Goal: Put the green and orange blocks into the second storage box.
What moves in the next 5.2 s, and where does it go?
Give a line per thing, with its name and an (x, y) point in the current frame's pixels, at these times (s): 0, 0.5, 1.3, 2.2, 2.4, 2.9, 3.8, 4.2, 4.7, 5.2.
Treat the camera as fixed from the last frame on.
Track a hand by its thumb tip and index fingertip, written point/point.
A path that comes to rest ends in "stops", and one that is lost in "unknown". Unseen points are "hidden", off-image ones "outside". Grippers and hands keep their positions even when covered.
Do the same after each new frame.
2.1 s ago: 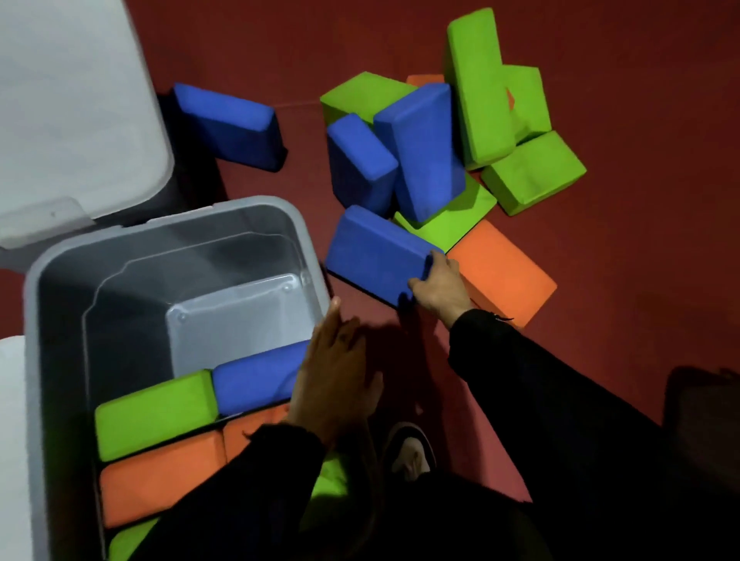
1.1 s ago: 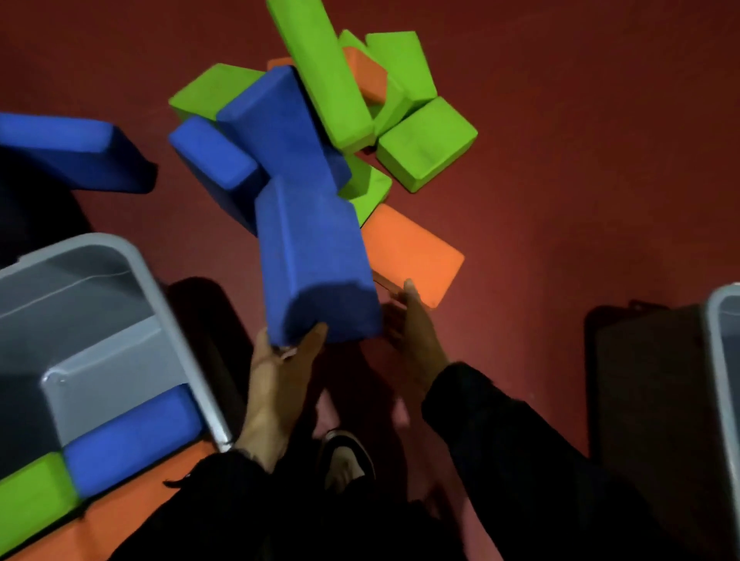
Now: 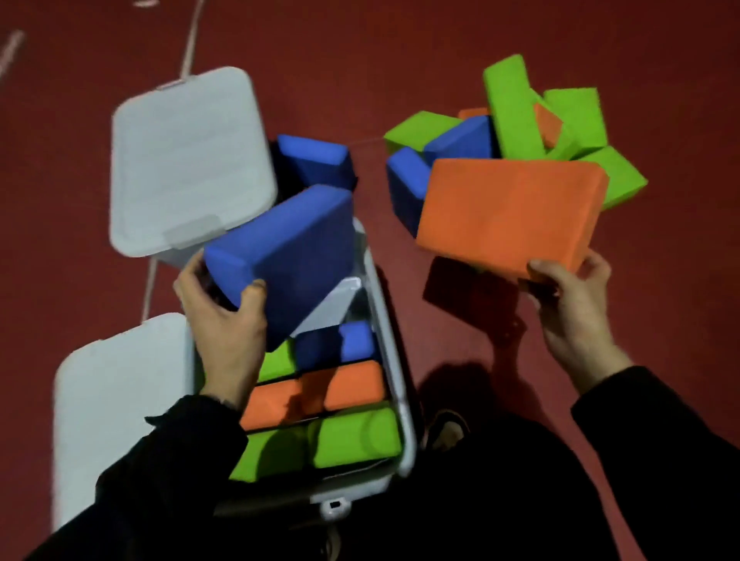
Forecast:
blue foam block: (287, 257) (226, 320) (252, 327) stops
orange foam block: (511, 216) (306, 253) (319, 302) stops
blue foam block: (408, 185) (408, 185) (408, 185) (408, 185) (408, 185) (408, 185) (413, 173) (406, 170) (298, 215) (197, 253)
blue foam block: (462, 141) (462, 141) (462, 141) (462, 141) (462, 141) (462, 141) (483, 184) (485, 184) (480, 208) (355, 215)
left hand: (256, 281)/(220, 256) (251, 340)/(243, 296) (271, 339)/(264, 303) (319, 330)/(323, 292) (351, 295)/(353, 258) (403, 249)/(396, 211) (425, 209)/(434, 169) (425, 187)/(421, 181) (284, 266)/(214, 203) (191, 320)/(109, 252)
right hand: (529, 263)/(567, 249) (338, 281)/(339, 226) (346, 325)/(337, 280) (355, 300)/(353, 256) (401, 262)/(404, 223) (449, 193)/(451, 171) (467, 201)/(463, 155) (466, 200)/(468, 153) (475, 231)/(504, 177) (371, 240)/(403, 156)

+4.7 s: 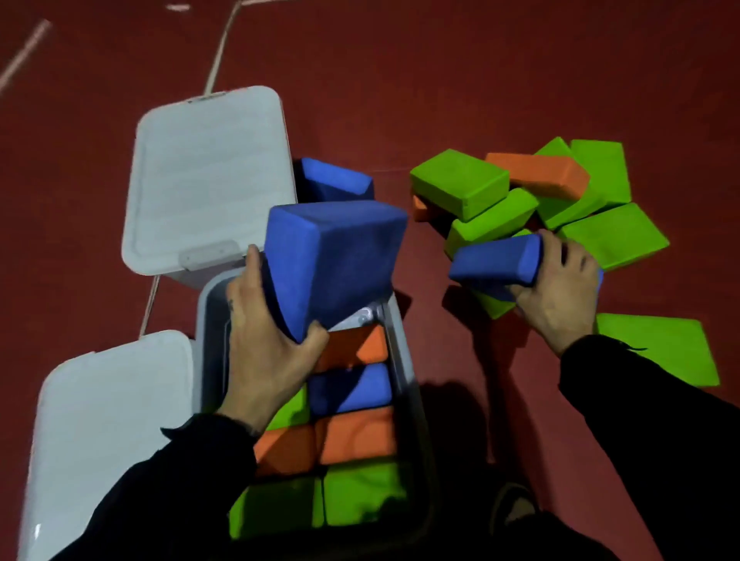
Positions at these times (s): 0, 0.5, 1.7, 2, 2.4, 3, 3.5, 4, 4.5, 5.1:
blue foam block: (332, 264) (229, 301) (271, 323) (254, 314) stops
blue foam block: (515, 266) (398, 276) (337, 304) (320, 298) stops
left hand: (315, 322)/(250, 252) (214, 382)/(134, 305) (268, 343)/(261, 297) (290, 332)/(265, 298) (265, 403)/(225, 383) (280, 479)/(252, 486) (275, 524)/(213, 475) (279, 508)/(217, 465) (278, 499)/(233, 465) (260, 481)/(244, 452)
right hand: (508, 291)/(545, 240) (414, 309)/(460, 228) (323, 325)/(312, 282) (302, 336)/(322, 297) (352, 358)/(362, 339) (364, 487)/(376, 446) (349, 508)/(347, 434) (356, 501)/(360, 422) (343, 482)/(396, 430) (372, 462)/(382, 411)

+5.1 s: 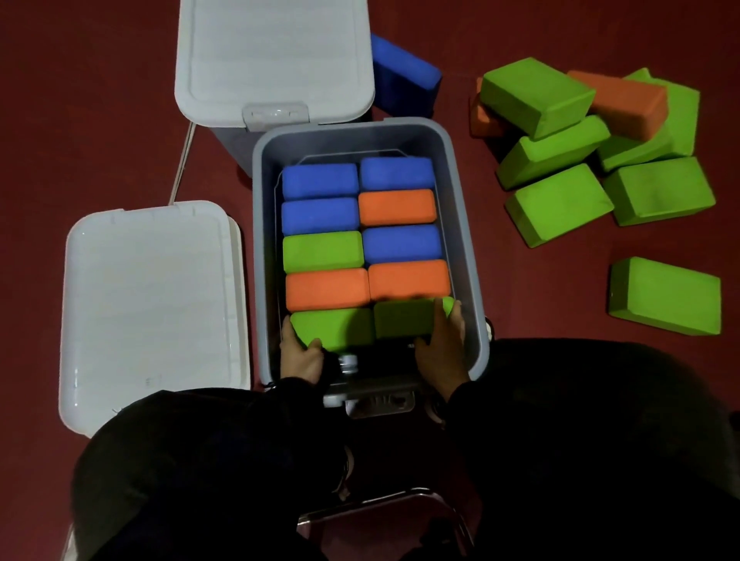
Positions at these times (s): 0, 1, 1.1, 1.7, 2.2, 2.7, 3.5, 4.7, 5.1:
left hand: (320, 342)/(297, 320) (322, 314)/(293, 316) (316, 305)/(281, 302) (302, 230)/(279, 225) (310, 211)/(287, 206) (305, 201)/(295, 189) (323, 199)/(292, 171) (340, 314)/(344, 343) (332, 314)/(340, 332)
right hand: (424, 341)/(437, 301) (423, 262)/(447, 256) (417, 261)/(429, 257) (420, 216)/(440, 208) (414, 213)/(426, 196) (419, 180)/(426, 165) (416, 190)/(409, 158) (424, 298)/(444, 327) (406, 320)/(399, 333)

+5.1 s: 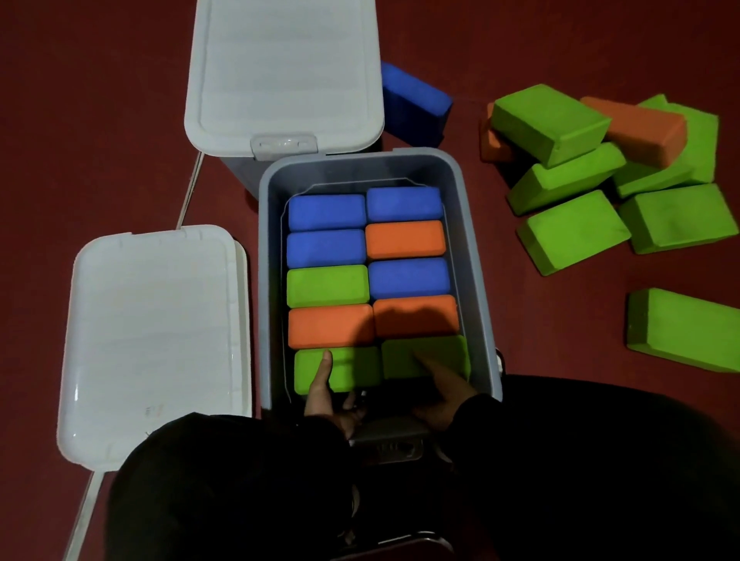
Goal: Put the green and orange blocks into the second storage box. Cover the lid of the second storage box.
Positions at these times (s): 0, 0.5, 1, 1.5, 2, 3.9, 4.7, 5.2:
white plastic box lid: (154, 341) (154, 341) (154, 341) (154, 341) (154, 341) (166, 327) (52, 197) (406, 295)
left hand: (337, 352)/(345, 368) (341, 351)/(344, 354) (327, 351)/(337, 361) (352, 353)/(355, 370) (361, 344)/(360, 354) (197, 433)/(201, 443) outside outside/(355, 423)
right hand: (414, 359)/(406, 370) (414, 347)/(412, 348) (417, 343)/(413, 354) (405, 351)/(411, 373) (395, 330)/(411, 352) (197, 399)/(222, 384) (166, 200)/(168, 234) (559, 364)/(536, 288)

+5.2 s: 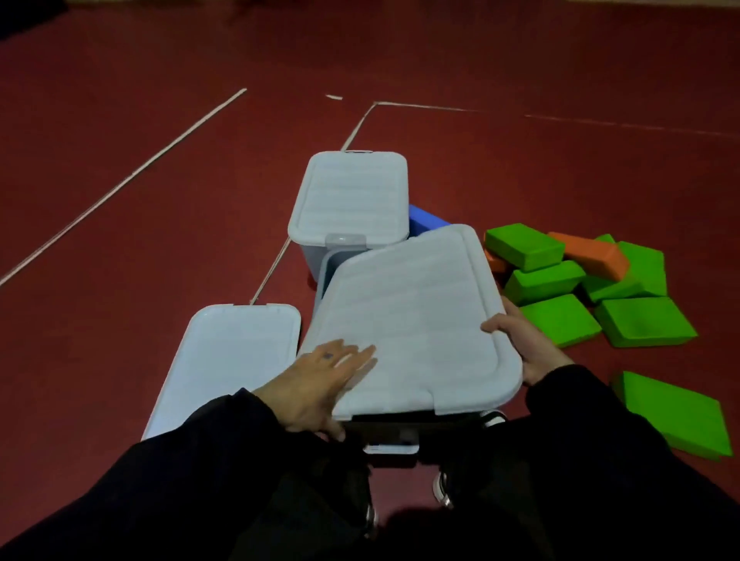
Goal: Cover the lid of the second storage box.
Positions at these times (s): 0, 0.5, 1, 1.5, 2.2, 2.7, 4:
gray plastic storage box: (387, 353) (387, 353) (387, 353) (403, 360) (416, 374) (406, 365) (426, 361)
white plastic box lid: (410, 324) (385, 329) (382, 341) (403, 355) (416, 373) (405, 365) (427, 361)
left hand: (352, 436)/(372, 350) (307, 352)/(302, 355) (310, 373)/(307, 371) (349, 382)/(335, 408) (367, 298)/(357, 285) (329, 307)/(314, 315) (327, 330)/(320, 332)
right hand: (484, 332)/(474, 298) (463, 362)/(466, 332) (455, 365)/(463, 348) (482, 366)/(497, 353) (500, 358)/(512, 339) (503, 384)/(520, 397) (525, 370)/(534, 369)

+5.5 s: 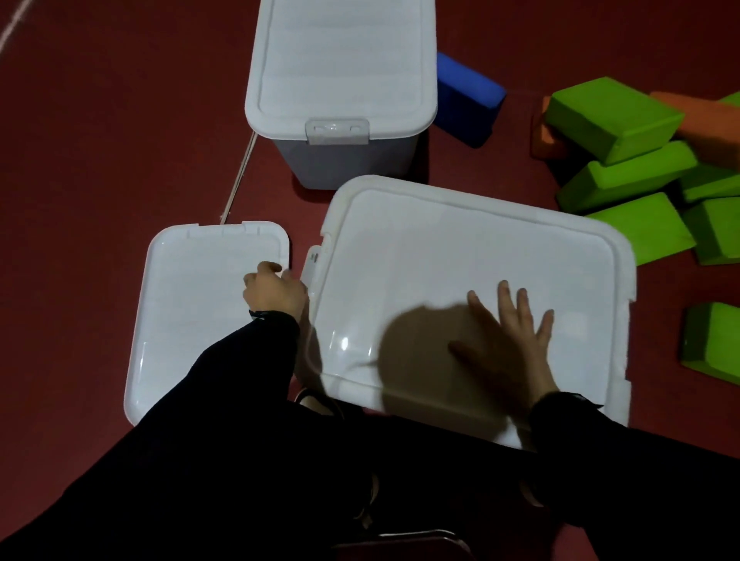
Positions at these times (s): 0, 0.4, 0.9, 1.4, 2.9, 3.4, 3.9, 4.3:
gray plastic storage box: (462, 315) (455, 313) (449, 314) (449, 314) hidden (395, 298) (361, 230) (359, 231)
white plastic box lid: (462, 310) (457, 310) (455, 312) (457, 312) hidden (395, 290) (361, 222) (364, 227)
left hand: (288, 268)/(285, 276) (328, 276)/(315, 266) (329, 279)/(321, 291) (326, 279)/(300, 266) unknown
right hand: (454, 341)/(474, 296) (559, 306)/(589, 280) (605, 330)/(638, 359) (616, 343)/(645, 338) unknown

